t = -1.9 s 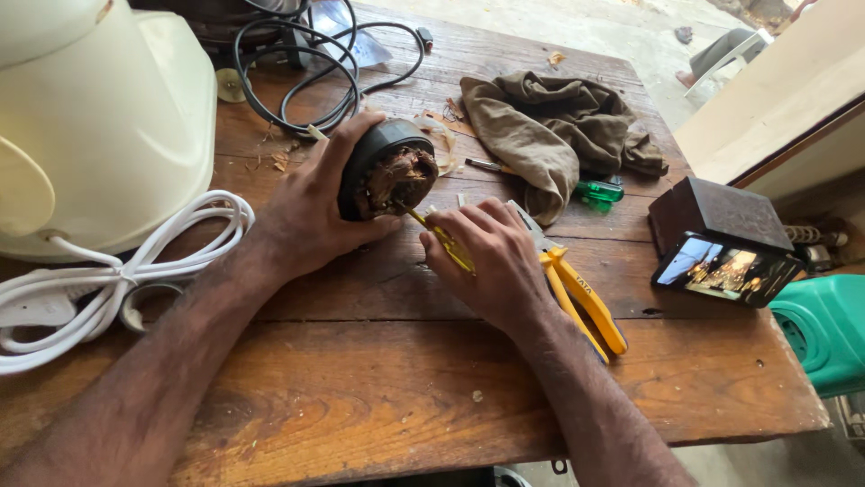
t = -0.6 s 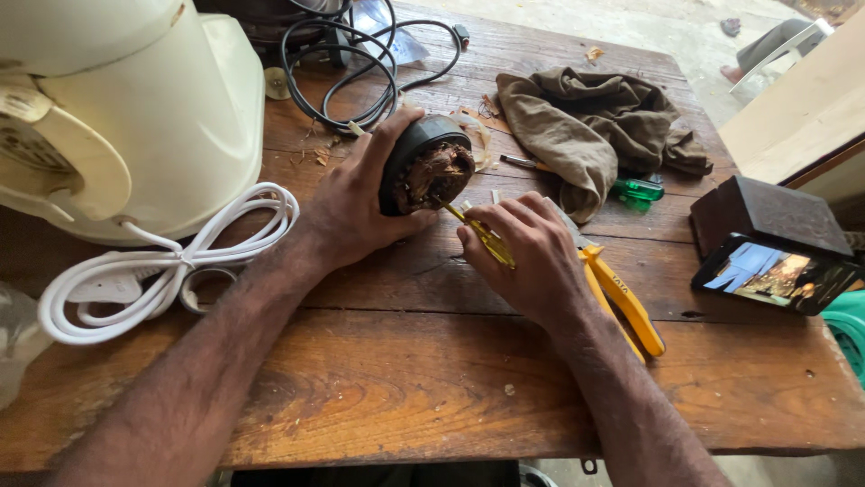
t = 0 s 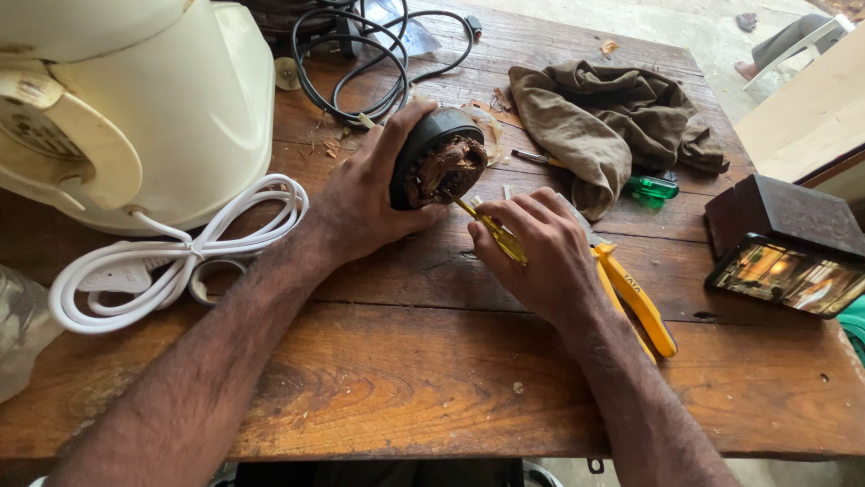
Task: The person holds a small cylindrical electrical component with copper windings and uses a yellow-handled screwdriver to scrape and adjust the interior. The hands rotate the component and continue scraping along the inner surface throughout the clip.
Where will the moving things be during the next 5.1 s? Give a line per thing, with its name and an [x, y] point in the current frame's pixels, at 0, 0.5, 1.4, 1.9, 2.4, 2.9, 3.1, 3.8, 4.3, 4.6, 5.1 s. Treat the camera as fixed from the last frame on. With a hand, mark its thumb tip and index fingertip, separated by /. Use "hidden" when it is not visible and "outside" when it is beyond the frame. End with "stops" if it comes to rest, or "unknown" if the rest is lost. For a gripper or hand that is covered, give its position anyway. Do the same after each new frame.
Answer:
yellow-handled screwdriver: [488, 227] [489, 226] [707, 202] [796, 249] [852, 278] [846, 219] [607, 144] [563, 223] [499, 227] [492, 224] [486, 225]
right hand: [474, 227]/[480, 211] [475, 228]/[481, 212] [721, 185]/[717, 175] outside outside/[859, 296] [856, 235]/[864, 228] [574, 174]/[591, 142] [550, 202]/[557, 207] [479, 219]/[488, 211] [475, 221]/[486, 210] [471, 223]/[481, 212]

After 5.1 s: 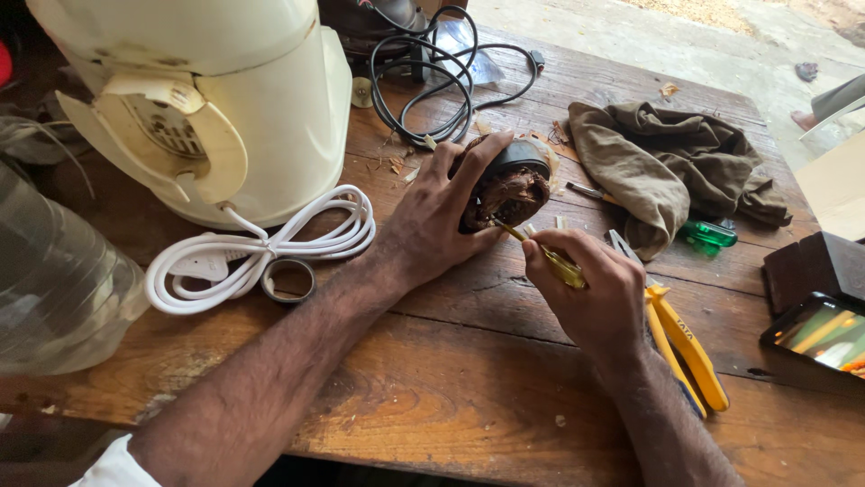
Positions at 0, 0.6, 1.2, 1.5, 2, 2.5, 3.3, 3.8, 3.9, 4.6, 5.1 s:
yellow-handled screwdriver: [541, 253] [534, 254] [523, 256] [539, 256] [540, 254] [546, 254] [551, 251] stops
right hand: [525, 249]/[537, 239] [521, 258]/[524, 241] [509, 266]/[500, 241] [520, 257]/[522, 234] [524, 254]/[536, 226] [526, 255]/[542, 243] [528, 252]/[547, 242] [529, 253]/[548, 241] stops

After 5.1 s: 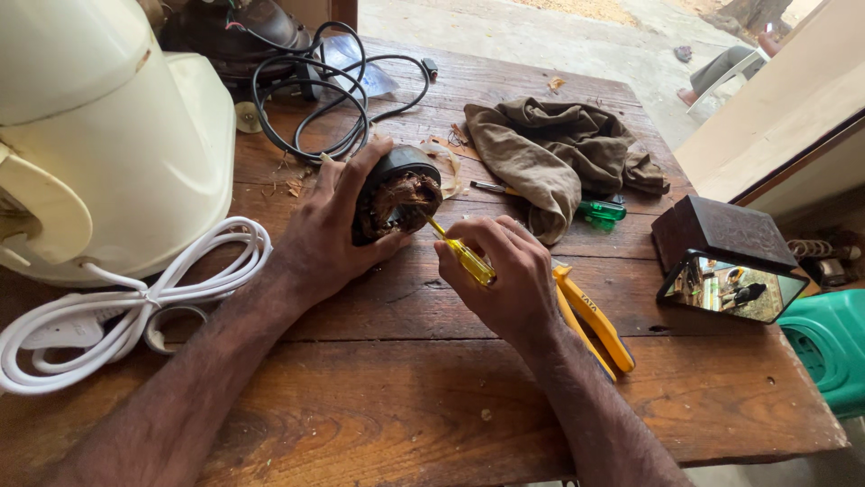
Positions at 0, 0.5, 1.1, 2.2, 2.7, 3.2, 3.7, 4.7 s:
yellow-handled screwdriver: [457, 248] [455, 248] [455, 250] [446, 255] [444, 254] [439, 249] [431, 246] [456, 242]
left hand: [408, 240]/[385, 145] [408, 239]/[383, 144] [408, 240]/[385, 145] [408, 241]/[387, 145] [410, 240]/[389, 146] [415, 232]/[391, 142] [414, 232]/[384, 138] [427, 237]/[399, 142]
right hand: [438, 248]/[454, 236] [436, 249]/[452, 239] [436, 251]/[451, 239] [432, 259]/[441, 244] [431, 260]/[441, 249] [433, 259]/[440, 239] [429, 262]/[436, 239] [446, 251]/[453, 228]

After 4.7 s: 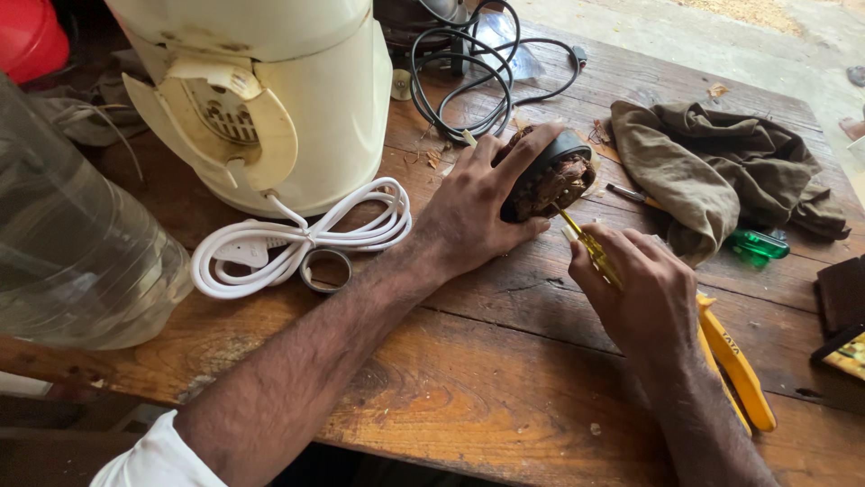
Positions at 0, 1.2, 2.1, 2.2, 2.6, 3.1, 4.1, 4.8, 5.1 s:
yellow-handled screwdriver: [587, 243] [576, 243] [573, 241] [570, 241] [584, 238] [565, 238] [588, 249] stops
left hand: [553, 232]/[556, 128] [544, 224]/[549, 123] [542, 218]/[541, 118] [542, 219]/[538, 118] [542, 214]/[542, 117] [539, 213]/[548, 125] [544, 228]/[549, 132] [544, 223]/[548, 125] [538, 222]/[549, 122]
right hand: [573, 251]/[586, 228] [567, 250]/[579, 229] [562, 243]/[572, 227] [557, 245]/[572, 226] [578, 233]/[573, 222] [550, 242]/[557, 221] [571, 249]/[582, 229] stops

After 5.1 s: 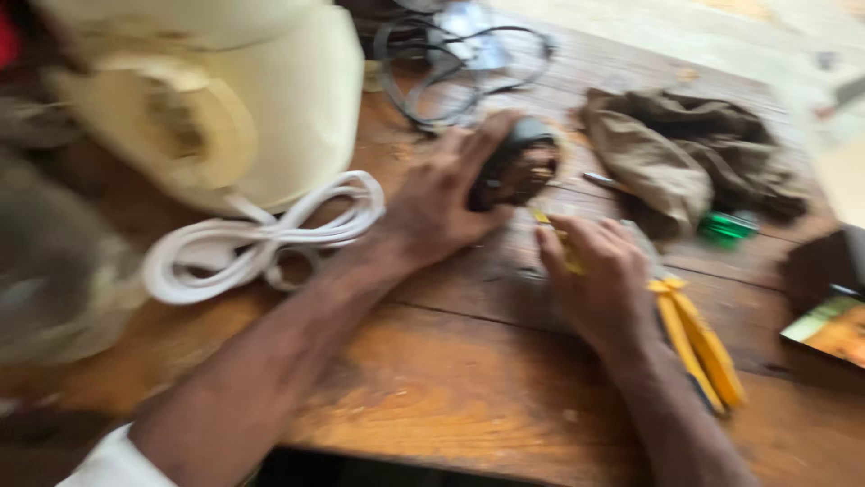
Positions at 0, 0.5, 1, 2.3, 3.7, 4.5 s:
right hand: [541, 233]/[551, 220] [537, 236]/[548, 220] [535, 236]/[544, 220] [538, 233]/[546, 219] [539, 234]/[547, 218] [539, 223]/[545, 200]

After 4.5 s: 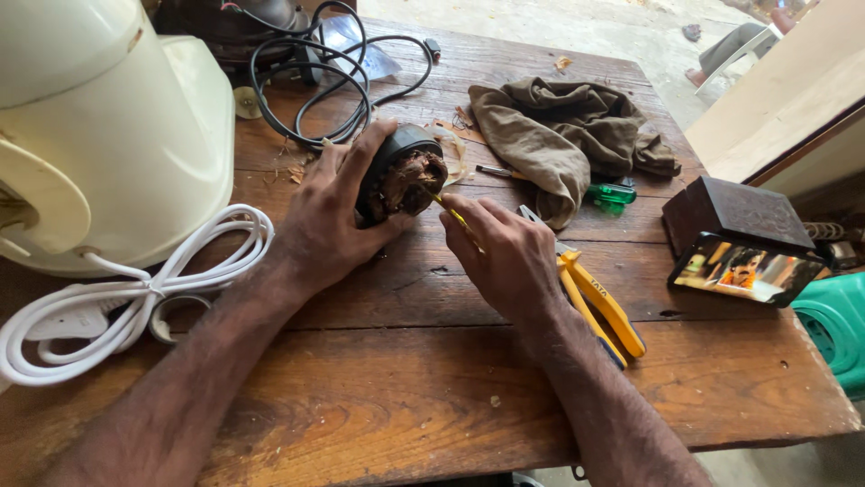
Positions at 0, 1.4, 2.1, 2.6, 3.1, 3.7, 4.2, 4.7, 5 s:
yellow-handled screwdriver: [456, 219] [460, 232] [459, 231] [458, 229] [452, 234] [442, 236] [436, 235] [431, 237] [428, 233]
right hand: [443, 221]/[445, 197] [443, 235]/[447, 216] [445, 234]/[447, 212] [441, 235]/[452, 219] [437, 240]/[450, 230] [433, 241]/[449, 238] [428, 242]/[449, 244] [420, 248]/[442, 250] [420, 246]/[442, 246]

